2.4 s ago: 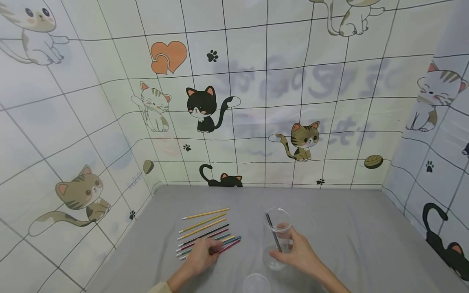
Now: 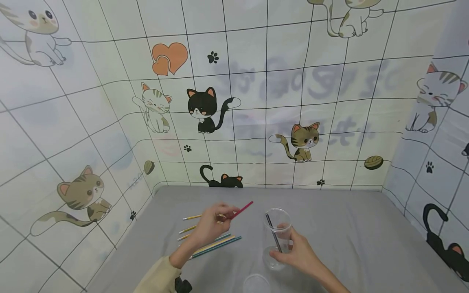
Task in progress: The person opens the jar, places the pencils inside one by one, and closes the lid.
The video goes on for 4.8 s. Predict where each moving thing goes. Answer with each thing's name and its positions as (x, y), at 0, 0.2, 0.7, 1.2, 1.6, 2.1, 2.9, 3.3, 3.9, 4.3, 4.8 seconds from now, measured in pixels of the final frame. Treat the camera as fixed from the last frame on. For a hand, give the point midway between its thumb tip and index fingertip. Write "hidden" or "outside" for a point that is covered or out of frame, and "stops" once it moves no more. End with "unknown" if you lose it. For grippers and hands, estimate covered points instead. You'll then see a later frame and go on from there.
red pencil: (230, 219) (233, 216) (243, 206) (260, 194) (270, 190) (281, 186) (281, 194) (281, 202) (280, 208) stops
left hand: (238, 218) (240, 214) (249, 205) (264, 193) (274, 190) (285, 185) (285, 191) (286, 199) (285, 206) stops

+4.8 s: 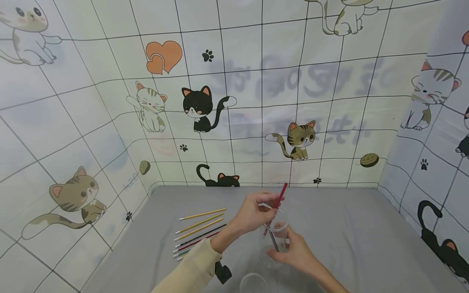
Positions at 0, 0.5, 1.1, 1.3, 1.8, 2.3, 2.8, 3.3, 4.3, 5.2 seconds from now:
red pencil: (276, 209) (278, 235) stops
left hand: (283, 205) (282, 204) (275, 200) (267, 198) (246, 208) (240, 218) (240, 227) (239, 231) (238, 235) (236, 238)

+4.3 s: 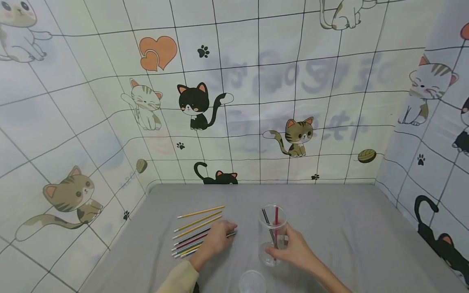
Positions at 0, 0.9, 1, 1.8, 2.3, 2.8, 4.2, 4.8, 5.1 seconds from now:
teal pencil: (210, 244) (209, 245) (210, 244) (217, 232) (222, 225) (229, 214) (277, 189) (274, 201) (273, 212)
left hand: (237, 232) (234, 236) (234, 233) (237, 223) (239, 211) (245, 196) (292, 172) (288, 185) (288, 195)

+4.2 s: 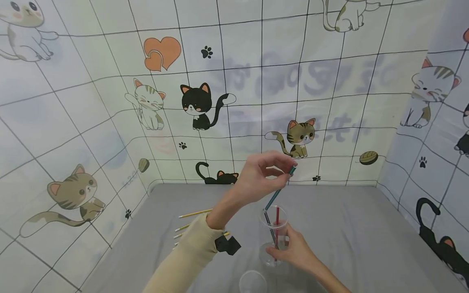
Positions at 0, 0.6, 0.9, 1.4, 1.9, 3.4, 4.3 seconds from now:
teal pencil: (279, 189) (276, 201) (275, 212) (273, 224) (274, 235) stops
left hand: (294, 172) (290, 186) (290, 196) (287, 211) (285, 216) (252, 210) (232, 222)

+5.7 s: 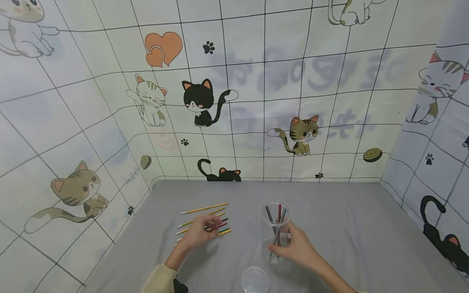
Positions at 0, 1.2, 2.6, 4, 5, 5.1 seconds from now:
yellow pencil: (206, 240) (205, 239) (213, 229) (249, 198) (291, 188) (292, 189)
left hand: (222, 230) (223, 232) (231, 221) (268, 191) (309, 180) (310, 180)

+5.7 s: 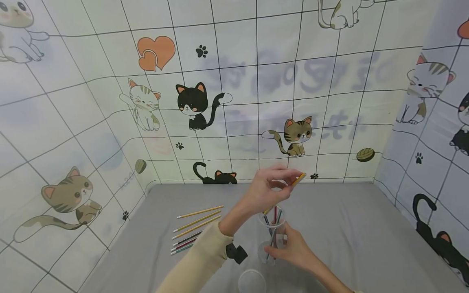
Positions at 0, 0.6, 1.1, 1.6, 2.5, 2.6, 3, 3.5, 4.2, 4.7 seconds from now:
yellow pencil: (284, 195) (278, 204) (274, 214) (273, 223) (273, 234) stops
left hand: (300, 182) (291, 193) (286, 202) (286, 210) (275, 203) (270, 202) (252, 205) (230, 213) (216, 222) (214, 227)

